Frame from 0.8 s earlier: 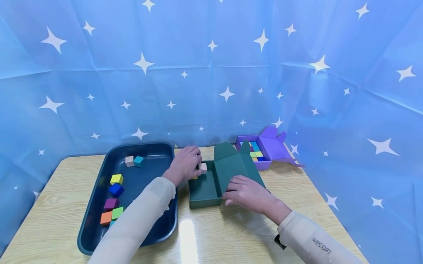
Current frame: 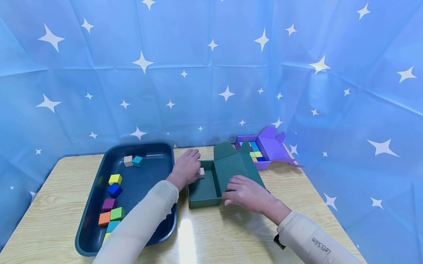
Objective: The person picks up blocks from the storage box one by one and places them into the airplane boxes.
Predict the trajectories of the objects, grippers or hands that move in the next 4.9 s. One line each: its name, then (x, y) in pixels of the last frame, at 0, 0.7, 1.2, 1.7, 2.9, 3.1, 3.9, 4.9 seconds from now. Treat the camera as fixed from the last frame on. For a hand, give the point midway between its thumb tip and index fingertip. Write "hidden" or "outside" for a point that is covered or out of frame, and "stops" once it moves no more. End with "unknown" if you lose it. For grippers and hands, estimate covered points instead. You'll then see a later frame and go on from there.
teal cube: (137, 161) (137, 161) (137, 161) (139, 162) (169, 154) (185, 156) (208, 168) (210, 172)
left hand: (202, 169) (166, 155) (142, 159) (142, 160) (173, 154) (189, 156) (212, 169) (213, 170)

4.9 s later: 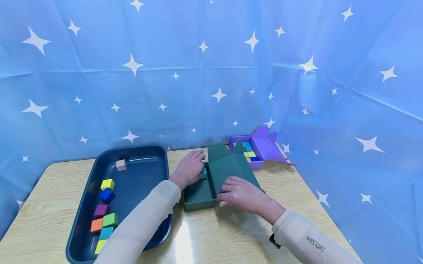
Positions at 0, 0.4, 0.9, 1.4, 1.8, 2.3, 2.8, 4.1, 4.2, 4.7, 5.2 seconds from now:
pale wooden cube: (121, 165) (121, 165) (121, 165) (121, 165) (121, 165) (121, 165) (122, 163) (125, 163) (127, 161) (160, 156) (188, 172)
left hand: (207, 171) (207, 173) (179, 158) (140, 159) (133, 160) (119, 163) (124, 165) (127, 167) (130, 165) (164, 158) (191, 173)

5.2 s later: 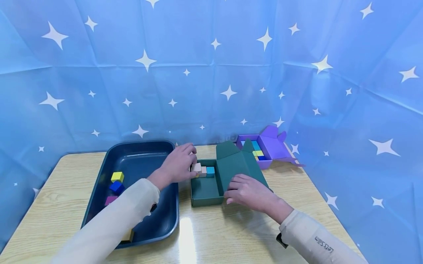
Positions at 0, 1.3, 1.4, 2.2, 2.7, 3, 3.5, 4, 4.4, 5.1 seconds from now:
pale wooden cube: (197, 169) (198, 177) stops
yellow cube: (118, 177) (118, 177) (118, 177) (118, 177) (118, 177) (118, 177) (118, 177) (117, 176) (119, 170) (156, 162)
left hand: (199, 170) (199, 176) (199, 175) (157, 154) (126, 170) (124, 175) (122, 176) (120, 177) (121, 171) (159, 161)

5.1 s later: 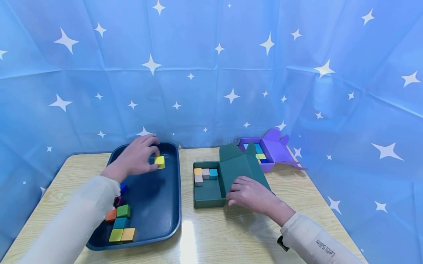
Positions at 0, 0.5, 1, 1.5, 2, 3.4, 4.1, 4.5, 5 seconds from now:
yellow cube: (160, 162) (193, 161) (206, 175) (208, 178) stops
dark blue cube: (124, 188) (124, 188) (124, 188) (124, 188) (124, 188) (124, 188) (122, 188) (123, 186) (137, 172)
left hand: (162, 163) (196, 161) (211, 174) (212, 178) (210, 179) (134, 176) (126, 188) (127, 187) (141, 171)

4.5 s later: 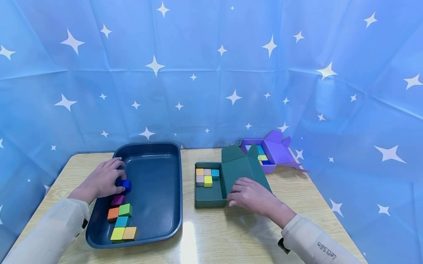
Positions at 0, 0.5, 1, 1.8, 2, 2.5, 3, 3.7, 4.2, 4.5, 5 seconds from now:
dark blue cube: (126, 186) (139, 171) (187, 168) (216, 177) stops
left hand: (129, 186) (143, 171) (190, 167) (221, 177) (222, 178) (221, 176) (219, 177) (160, 157) (129, 177) (123, 190) (123, 199)

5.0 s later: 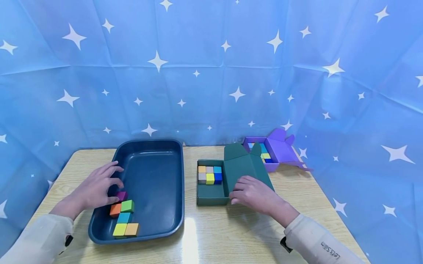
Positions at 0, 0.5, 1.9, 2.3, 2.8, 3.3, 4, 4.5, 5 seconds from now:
purple cube: (122, 197) (121, 195) (168, 166) (193, 164) (204, 177) (204, 183) stops
left hand: (125, 196) (125, 197) (172, 167) (198, 164) (209, 177) (209, 183) (206, 184) (206, 179) (178, 163)

